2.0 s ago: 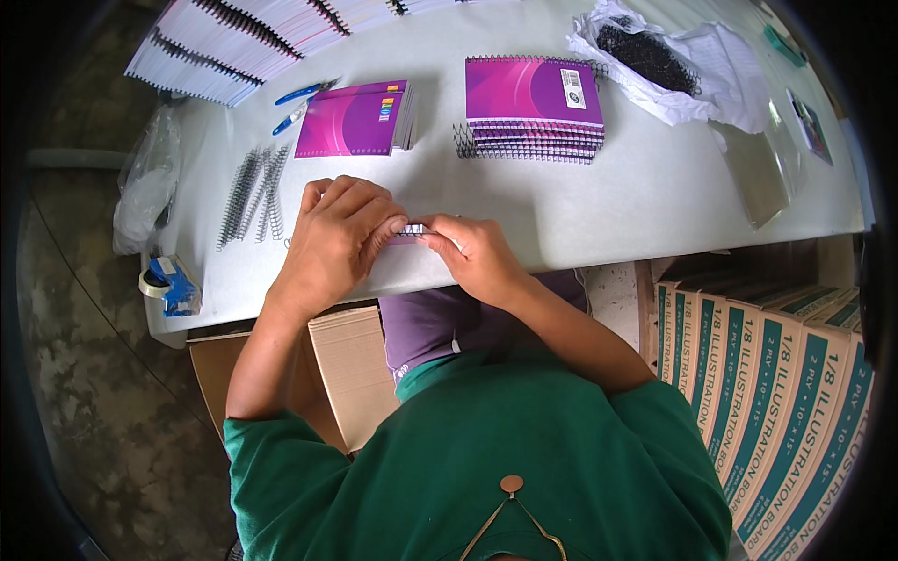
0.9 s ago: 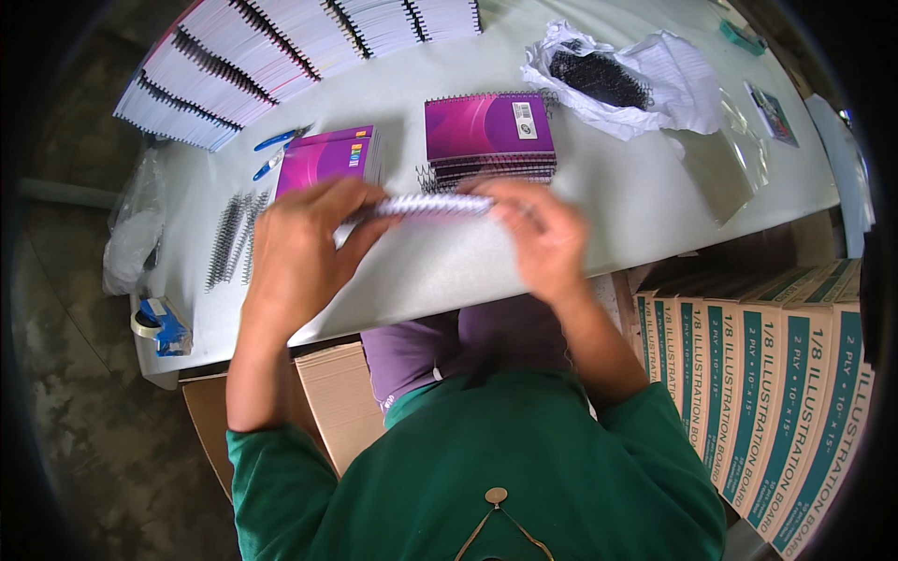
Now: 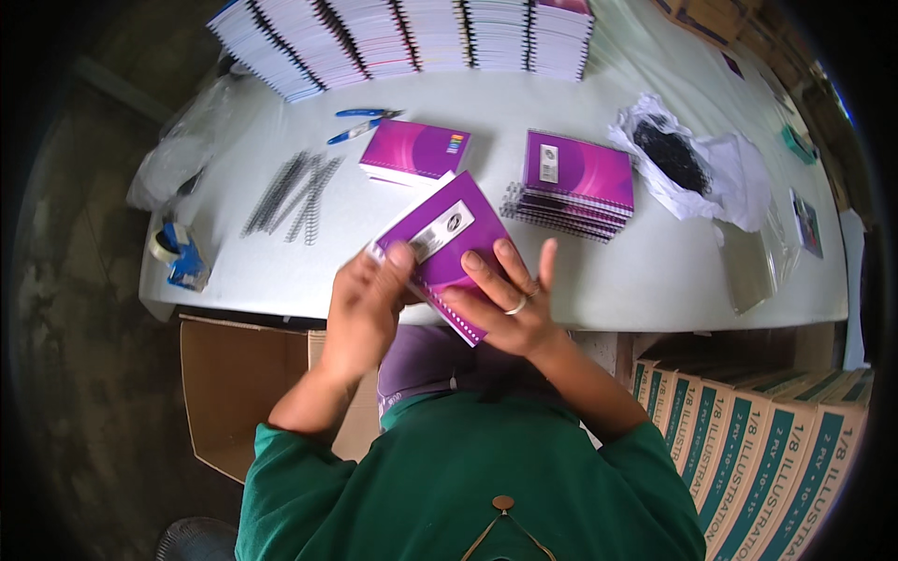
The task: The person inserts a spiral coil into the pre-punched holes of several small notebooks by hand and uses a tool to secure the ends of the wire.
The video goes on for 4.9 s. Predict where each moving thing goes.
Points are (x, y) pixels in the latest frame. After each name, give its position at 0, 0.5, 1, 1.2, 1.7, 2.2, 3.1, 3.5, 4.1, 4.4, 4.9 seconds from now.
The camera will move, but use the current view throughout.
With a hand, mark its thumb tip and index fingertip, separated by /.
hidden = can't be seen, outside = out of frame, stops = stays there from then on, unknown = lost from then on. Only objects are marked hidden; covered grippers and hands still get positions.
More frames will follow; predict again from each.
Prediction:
purple spiral notebook: (446, 252) (456, 235) (464, 226) (463, 229) (463, 237) (464, 247) (444, 286) (416, 304) (407, 311) (408, 312) (402, 296)
black spiral coil: (313, 199) (286, 174) (371, 215) (363, 229) (363, 221) (364, 220) (367, 226) (344, 274) (355, 274) (361, 274) (371, 274)
left hand: (378, 236)/(413, 223) (297, 177)/(283, 177) (387, 213)/(389, 216) (393, 216)/(387, 225) (402, 221)/(399, 219) (403, 232)/(404, 215) (439, 334)/(402, 261) (416, 319)/(328, 247) (438, 337)/(361, 266) (440, 353)/(357, 266) (456, 348)/(410, 287)
right hand: (457, 297)/(450, 280) (478, 243)/(468, 221) (479, 237)/(468, 211) (478, 237)/(467, 212) (479, 246)/(465, 222) (480, 254)/(465, 229) (457, 296)/(440, 267) (441, 311)/(417, 289) (422, 319)/(415, 262) (417, 318)/(410, 267) (416, 306)/(420, 246)

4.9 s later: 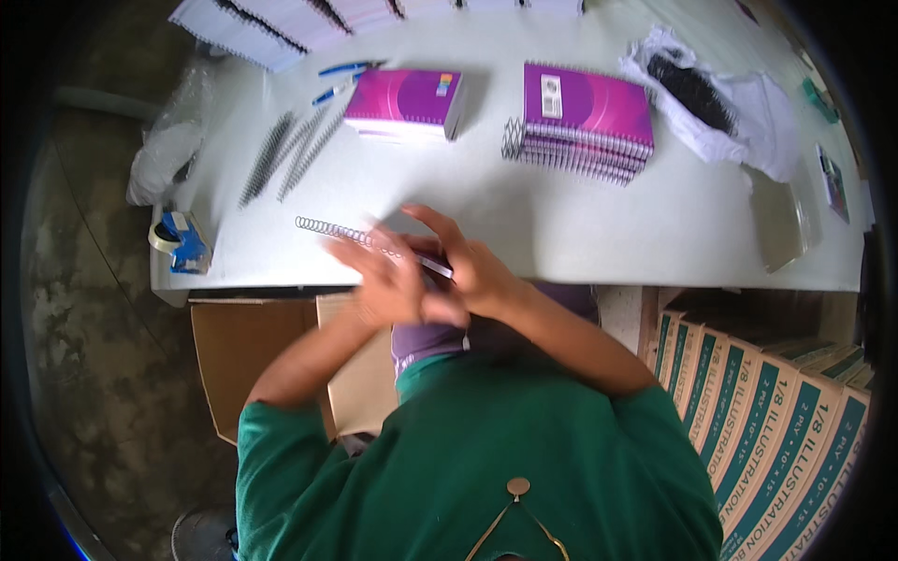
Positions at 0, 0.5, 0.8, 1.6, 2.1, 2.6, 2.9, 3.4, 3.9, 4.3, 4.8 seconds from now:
purple spiral notebook: (397, 255) (388, 233) (402, 233) (410, 226) (414, 227) (602, 41) (605, 95) (583, 98) stops
purple spiral notebook: (404, 98) (404, 98) (404, 98) (404, 98) (404, 98) (404, 98) (404, 98) (404, 98) (404, 98) (449, 195) (462, 192)
black spiral coil: (358, 236) (373, 221) (374, 232) (405, 221) (408, 221) (647, 10) (612, 68) (592, 69) stops
black spiral coil: (310, 156) (310, 156) (310, 156) (310, 156) (310, 156) (310, 156) (310, 156) (310, 156) (310, 156) (310, 156) (344, 195)
left hand: (464, 307)/(404, 246) (472, 308)/(405, 222) (419, 246)/(427, 220) (424, 236)/(426, 206) (424, 236)/(426, 208) (582, 63)/(572, 21) (595, 117)/(583, 86) (524, 81)/(518, 107) (470, 102)/(446, 70) (361, 161)/(390, 157) (350, 189)/(358, 152)
right hand: (416, 264)/(412, 199) (417, 264)/(417, 185) (418, 242)/(422, 185) (409, 238)/(407, 222) (415, 238)/(407, 217) (688, 104)/(698, 77) (656, 124)/(654, 108) (641, 114)/(639, 118) (661, 146)/(666, 133) (449, 235)/(432, 210) (471, 201)/(456, 173)

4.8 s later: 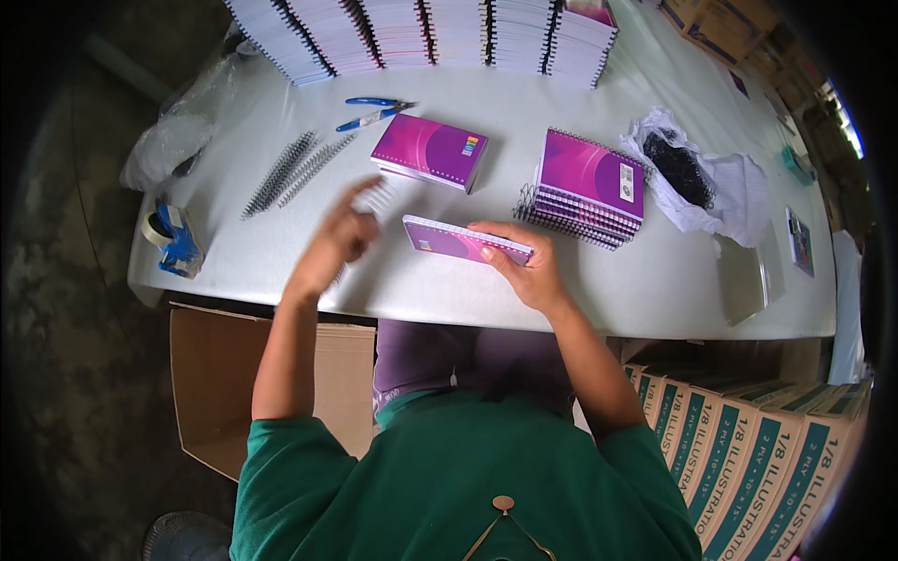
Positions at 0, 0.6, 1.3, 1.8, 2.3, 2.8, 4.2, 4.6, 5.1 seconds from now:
purple spiral notebook: (466, 241) (465, 242) (448, 265) (434, 304) (422, 297) (414, 277) (600, 170) stops
purple spiral notebook: (429, 149) (429, 149) (429, 149) (429, 149) (429, 149) (429, 149) (429, 149) (429, 149) (473, 241)
black spiral coil: (359, 227) (368, 231) (367, 225) (353, 250) (377, 268) (407, 268) (586, 194) stops
left hand: (368, 223)/(376, 188) (389, 206)/(387, 242) (439, 312)/(409, 235) (411, 307)/(318, 213) (447, 342)/(398, 265) (466, 373)/(450, 284) (572, 190)/(557, 157) (502, 159)/(478, 116) (369, 171)/(385, 181)
right hand: (480, 251)/(469, 224) (477, 252)/(467, 229) (461, 283)/(454, 255) (447, 308)/(426, 285) (439, 304)/(425, 269) (433, 301)/(448, 233) (633, 208)/(647, 171) (632, 235)/(672, 207) (484, 263)/(475, 237)

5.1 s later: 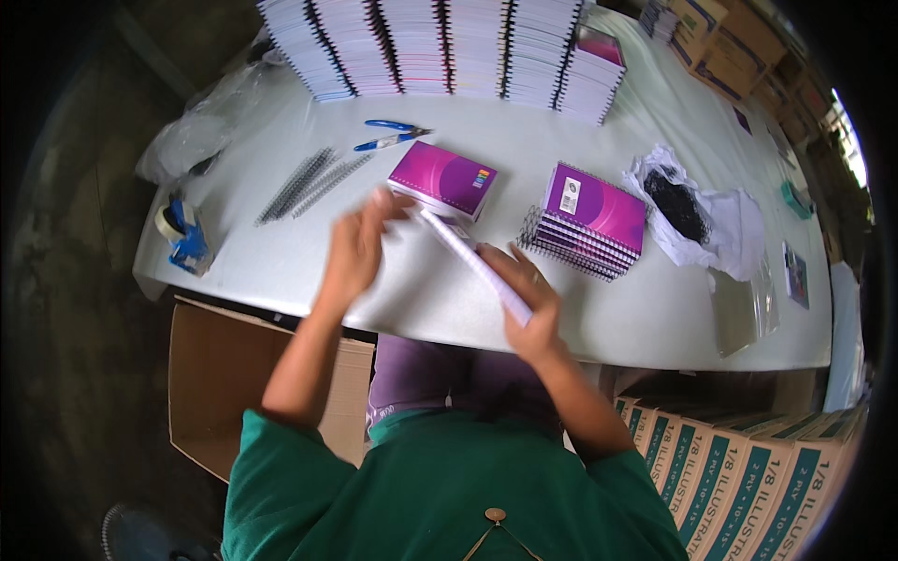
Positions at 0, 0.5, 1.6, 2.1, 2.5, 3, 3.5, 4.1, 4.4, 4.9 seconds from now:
purple spiral notebook: (477, 266) (477, 265) (476, 267) (460, 302) (440, 320) (435, 316) (427, 304) (434, 292) (417, 301) (425, 299)
black spiral coil: (331, 185) (337, 188) (382, 235) (357, 269) (374, 283) (371, 278) (385, 271) (411, 268) (376, 277) (381, 269)
left hand: (385, 192)/(399, 203) (351, 183)/(335, 170) (421, 251)/(424, 220) (438, 331)/(402, 256) (437, 322)/(371, 234) (454, 363)/(414, 301) (466, 382)/(441, 295) (440, 204)/(443, 183) (438, 190)/(432, 197) (454, 324)/(410, 225)
right hand: (486, 288)/(479, 262) (491, 277)/(480, 250) (488, 279)/(476, 253) (470, 316)/(462, 286) (462, 328)/(445, 298) (446, 322)/(437, 281) (442, 319)/(444, 267) (443, 308)/(445, 299) (430, 308)/(439, 291) (438, 306)/(425, 277)

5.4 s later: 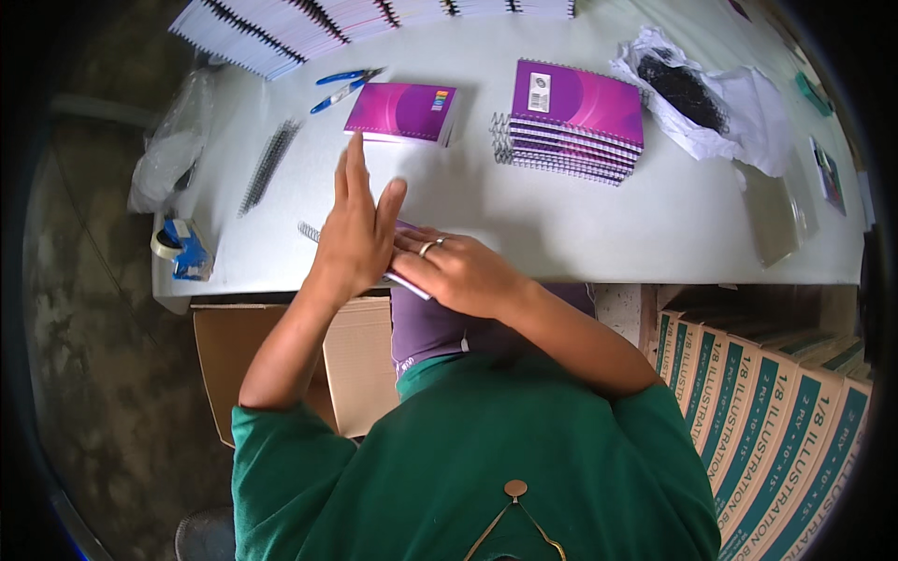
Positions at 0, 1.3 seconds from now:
purple spiral notebook: (397, 261) (399, 237)
black spiral coil: (326, 240) (364, 221)
left hand: (399, 180)/(352, 134) (453, 320)/(378, 227)

